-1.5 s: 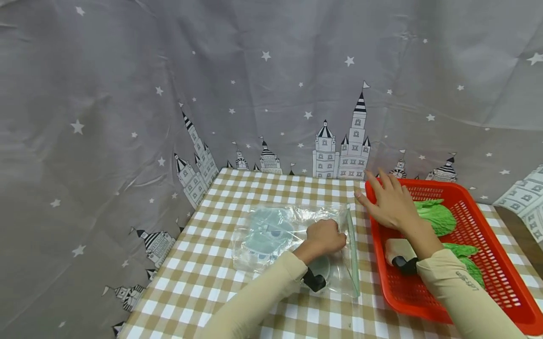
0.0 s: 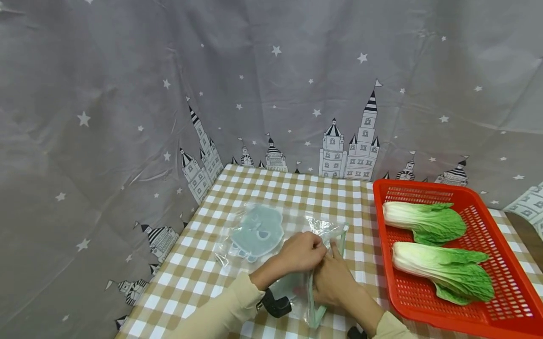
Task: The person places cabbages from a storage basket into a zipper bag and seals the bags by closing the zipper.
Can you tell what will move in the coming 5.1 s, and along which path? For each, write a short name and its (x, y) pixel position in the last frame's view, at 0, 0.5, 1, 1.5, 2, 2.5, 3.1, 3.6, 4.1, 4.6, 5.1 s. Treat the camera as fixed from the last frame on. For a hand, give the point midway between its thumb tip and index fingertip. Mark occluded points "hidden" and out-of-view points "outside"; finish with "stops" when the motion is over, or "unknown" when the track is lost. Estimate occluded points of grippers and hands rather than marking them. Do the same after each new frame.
clear zipper bag: (282, 254) (279, 252) (280, 248) (284, 243) stops
napa cabbage: (444, 268) (444, 268) (444, 268) (444, 268) (436, 264) (436, 268) (435, 261) (438, 249) (412, 242) (362, 252) (337, 250)
left hand: (307, 250) (297, 230) (295, 218) (297, 218) (301, 225) (301, 230) (302, 229) (300, 228) (300, 228) (303, 228) (308, 230)
right hand: (300, 271) (292, 270) (296, 258) (364, 238) (405, 248) (418, 269) (420, 259) (425, 246) (403, 244) (347, 249) (328, 247)

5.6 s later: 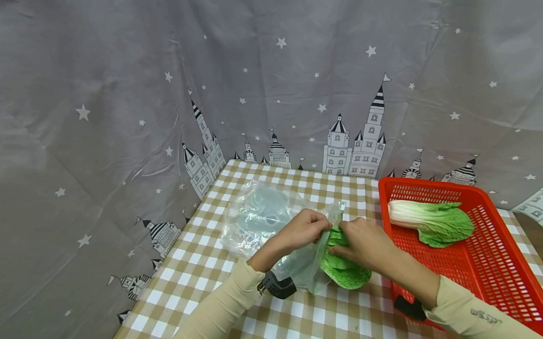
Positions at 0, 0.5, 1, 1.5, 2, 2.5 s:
clear zipper bag: (283, 235) (280, 229) (290, 240) (291, 235) (324, 216) (328, 189)
napa cabbage: (327, 252) (312, 258) (321, 258) (319, 254) (329, 231) (321, 207)
left hand: (316, 230) (312, 228) (305, 220) (299, 214) (290, 186) (287, 132)
right hand: (325, 244) (317, 252) (326, 232) (325, 232) (352, 204) (376, 149)

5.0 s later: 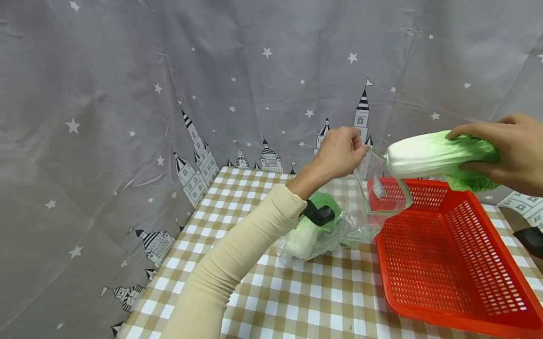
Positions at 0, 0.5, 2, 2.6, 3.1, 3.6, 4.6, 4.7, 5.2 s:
clear zipper bag: (346, 213) (346, 213) (353, 201) (346, 215) (340, 215) (335, 221) (342, 214) (341, 214) (352, 222)
napa cabbage: (312, 227) (311, 228) (325, 230) (334, 247) (333, 248) (333, 255) (334, 245) stops
napa cabbage: (443, 157) (401, 176) (356, 206) (345, 217) (333, 215) (329, 232) (337, 226) (337, 226) (335, 231)
left hand: (352, 150) (353, 150) (329, 135) (290, 159) (290, 165) (288, 141) (275, 171) (276, 170) (286, 172)
right hand: (446, 156) (396, 178) (401, 189) (390, 168) (349, 213) (375, 208) (405, 174) (394, 167) (287, 171)

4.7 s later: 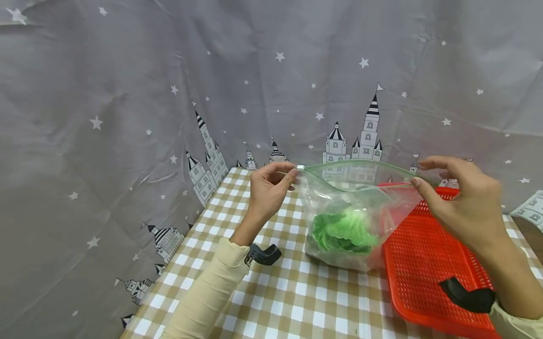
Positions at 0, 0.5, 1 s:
clear zipper bag: (350, 216) (361, 223) (359, 223)
right hand: (404, 170) (298, 172) (308, 177)

